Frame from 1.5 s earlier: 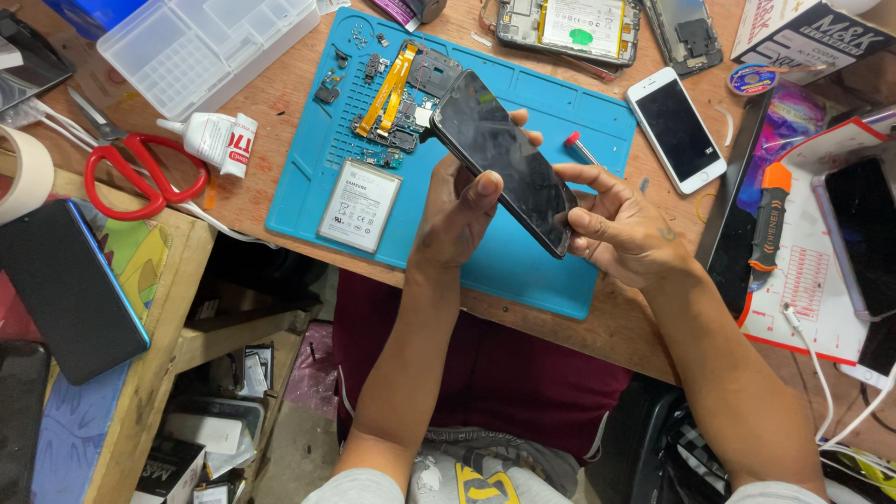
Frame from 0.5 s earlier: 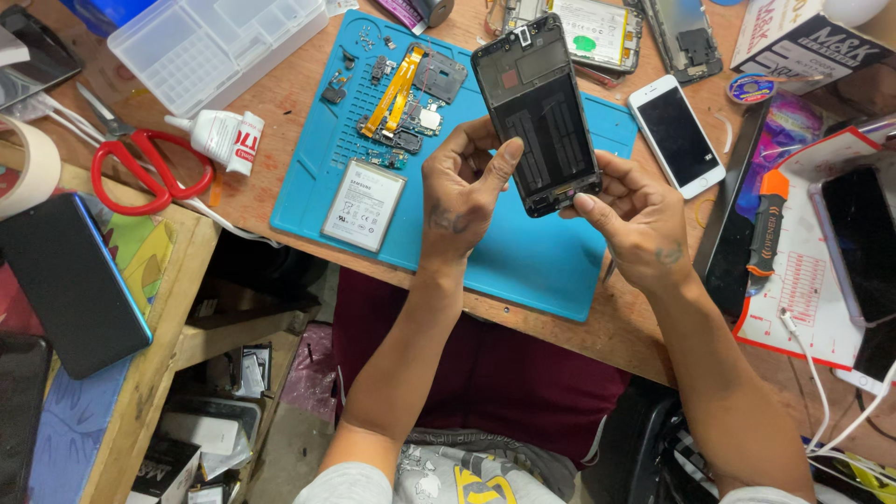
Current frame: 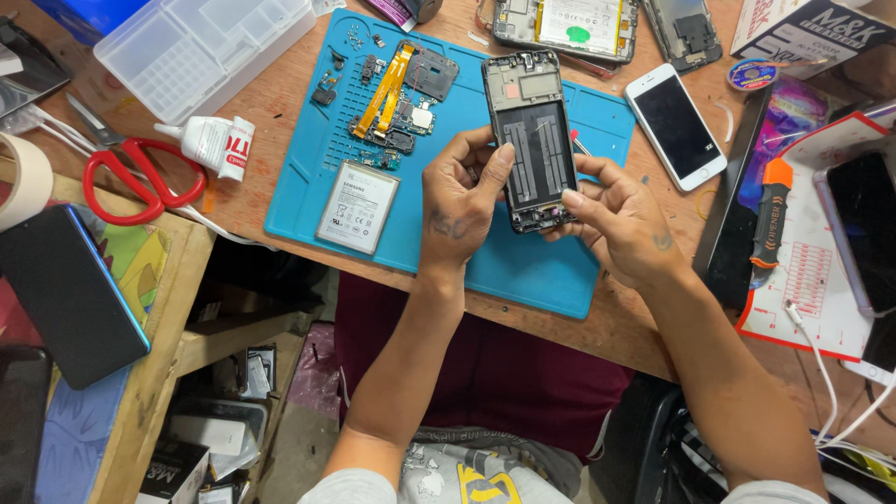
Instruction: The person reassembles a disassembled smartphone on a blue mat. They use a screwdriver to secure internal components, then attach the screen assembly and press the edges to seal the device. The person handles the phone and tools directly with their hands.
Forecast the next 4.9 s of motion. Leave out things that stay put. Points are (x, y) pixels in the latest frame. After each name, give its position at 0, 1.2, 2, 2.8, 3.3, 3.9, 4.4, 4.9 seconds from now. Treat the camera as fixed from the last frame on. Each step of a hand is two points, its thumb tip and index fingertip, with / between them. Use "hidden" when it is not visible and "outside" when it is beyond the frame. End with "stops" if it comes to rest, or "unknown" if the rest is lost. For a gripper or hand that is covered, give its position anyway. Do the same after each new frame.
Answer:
black smartphone screen and frame assembly: (532, 141) (555, 122) (556, 125) (555, 130) (548, 128) (551, 166) (552, 191) (566, 213)
left hand: (509, 147)/(511, 131) (551, 196)/(514, 95) (545, 215)/(514, 95) (551, 211)/(520, 103) (540, 181)/(516, 107) (513, 156)/(527, 149) (531, 170)/(532, 168) (551, 192)/(545, 194)
right hand: (570, 197)/(560, 162) (567, 199)/(581, 149) (572, 197)/(580, 144) (569, 198)/(578, 151) (583, 182)/(573, 152) (587, 180)/(572, 171) (587, 180)/(568, 177) (612, 165)/(632, 127)

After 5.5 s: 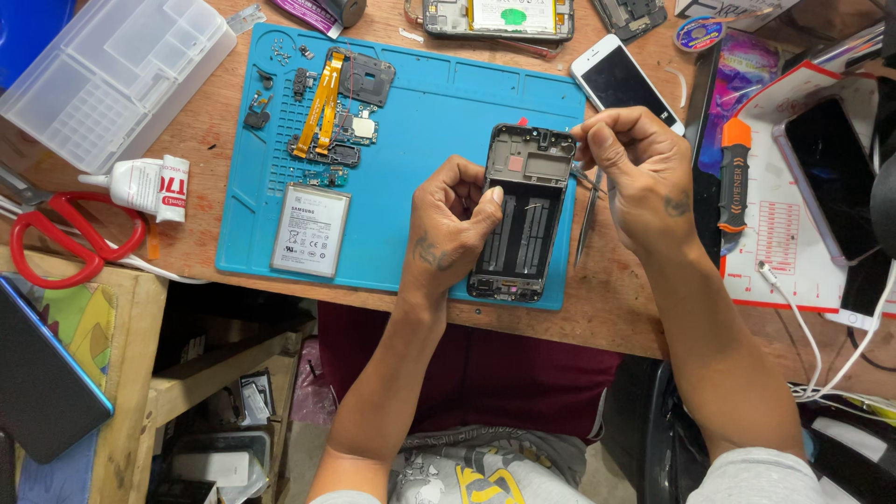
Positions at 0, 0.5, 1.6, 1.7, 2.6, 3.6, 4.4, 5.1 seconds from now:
black smartphone screen and frame assembly: (521, 213) (519, 209) (514, 187) (509, 192) (473, 197) stops
silver Samsung phone battery: (311, 231) (311, 231) (311, 231) (311, 231) (311, 231) (318, 228) (315, 220) (487, 195)
left hand: (502, 190)/(498, 193) (502, 185)/(499, 189) (489, 167)/(496, 171) (480, 171)/(488, 175) (462, 185)/(435, 142) (314, 231)/(318, 205) (332, 246)/(267, 193) (519, 228)/(462, 171)
right hand: (597, 131)/(588, 132) (631, 212)/(631, 194) (594, 471)/(569, 398) (599, 456)/(580, 385) (548, 145)/(556, 132) (668, 462)/(688, 468) (619, 276)/(630, 267) (515, 198)/(517, 154)

